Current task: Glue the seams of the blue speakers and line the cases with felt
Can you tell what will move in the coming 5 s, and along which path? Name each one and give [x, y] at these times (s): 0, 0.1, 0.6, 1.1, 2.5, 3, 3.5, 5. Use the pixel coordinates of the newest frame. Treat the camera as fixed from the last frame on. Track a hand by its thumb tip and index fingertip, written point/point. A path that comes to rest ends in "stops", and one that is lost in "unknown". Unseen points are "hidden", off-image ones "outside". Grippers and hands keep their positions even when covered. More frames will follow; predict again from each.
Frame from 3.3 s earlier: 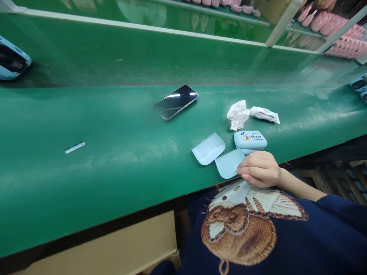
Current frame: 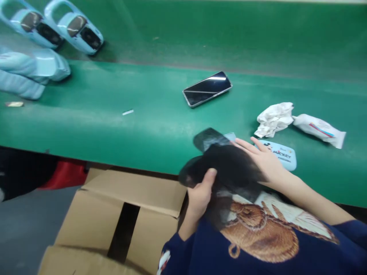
bunch of black felt pieces: [221, 172] [201, 166] [238, 148] [248, 159] [215, 133] stops
black felt liner: hidden hidden hidden [281, 152] [272, 167] [282, 174] [280, 166] [274, 166]
left hand: [210, 168]/[206, 166] [200, 163]/[193, 158] [240, 144]/[223, 135] [252, 155]/[240, 145] [217, 138]/[212, 144] [216, 137]/[211, 144] [213, 138]/[210, 141] [216, 138]/[214, 143]
right hand: [236, 164]/[227, 153] [238, 162]/[231, 151] [278, 157]/[274, 149] [308, 148]/[306, 152] [278, 185]/[270, 176] [294, 186]/[280, 177] [283, 177]/[271, 169] [264, 175]/[260, 165]

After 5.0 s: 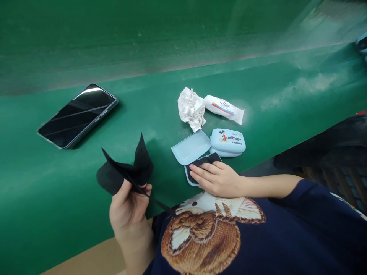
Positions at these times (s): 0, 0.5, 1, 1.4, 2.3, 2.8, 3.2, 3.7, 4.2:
bunch of black felt pieces: [126, 172] [126, 171] [123, 186] [141, 194] [148, 199] [149, 198] [143, 200] [128, 200] [127, 197]
light blue case shell: [191, 147] [191, 147] [191, 147] [191, 147] [191, 147] [191, 147] [191, 147] [191, 146] [215, 142]
left hand: [129, 174]/[128, 183] [130, 175]/[125, 187] [131, 186]/[133, 185] [150, 174]/[152, 184] [157, 177]/[155, 187] [158, 178]/[155, 187] [150, 181]/[150, 191] [135, 187]/[138, 191] [138, 188]/[139, 188]
right hand: [198, 183]/[192, 174] [198, 184]/[191, 173] [198, 189]/[189, 182] [200, 198]/[192, 185] [202, 188]/[192, 183] [201, 188]/[193, 183] [211, 176]/[204, 169] [195, 157]/[197, 158] [224, 158]/[221, 156]

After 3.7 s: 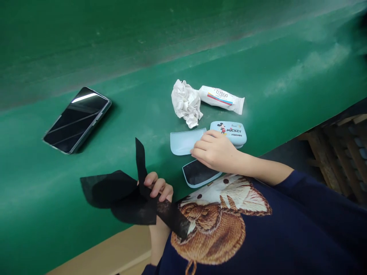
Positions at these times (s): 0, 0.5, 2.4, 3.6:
bunch of black felt pieces: [131, 199] [129, 196] [152, 206] [153, 201]
light blue case shell: [189, 142] [211, 137] [197, 168] [200, 175]
left hand: [136, 186]/[140, 190] [138, 187]/[141, 187] [145, 187]/[153, 191] [149, 186]/[155, 190]
right hand: [193, 154]/[196, 154] [221, 153]/[218, 152] [202, 169]/[213, 168] [199, 159]/[202, 163]

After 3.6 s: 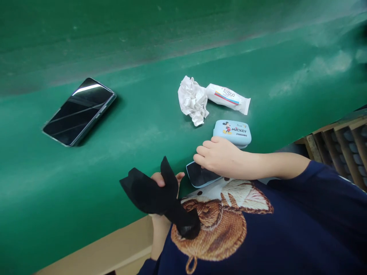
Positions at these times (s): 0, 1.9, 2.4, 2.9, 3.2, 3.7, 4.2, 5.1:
bunch of black felt pieces: [157, 197] [156, 199] [157, 197] [158, 195] [156, 195] [155, 195] [153, 196] [148, 199]
light blue Mickey case shell: [232, 131] [232, 131] [232, 131] [232, 132] [239, 131] [243, 134] [210, 144] [208, 171]
left hand: [154, 182]/[159, 186] [167, 171]/[165, 179] unknown
right hand: [204, 157]/[206, 161] [214, 178]/[208, 179] [220, 186]/[215, 172] [232, 147]/[232, 122] [253, 139]/[240, 122] [262, 123]/[238, 130] [221, 136]/[214, 139] [223, 166]/[210, 150]

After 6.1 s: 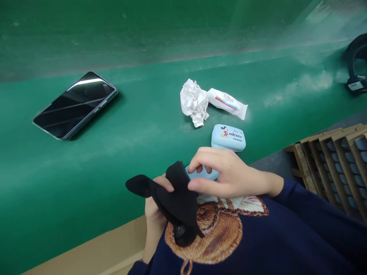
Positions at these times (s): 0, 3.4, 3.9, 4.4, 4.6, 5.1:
black felt liner: hidden [201, 170] [207, 168] [208, 165] [206, 169] [206, 173]
right hand: [189, 187]/[195, 179] [214, 184]/[204, 182] [215, 180]/[211, 181] [220, 182]/[220, 183] [221, 181]/[218, 184] [215, 180]/[213, 179]

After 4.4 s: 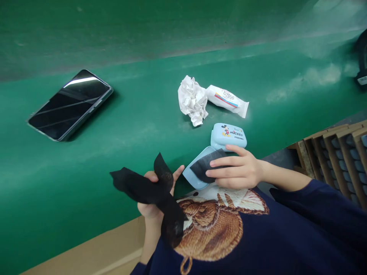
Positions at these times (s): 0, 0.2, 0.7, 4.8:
black felt liner: [207, 166] [204, 171] [205, 173] [203, 166]
right hand: [218, 183]/[219, 184] [220, 183]/[217, 186] [214, 181]/[212, 180] [208, 181]/[196, 175]

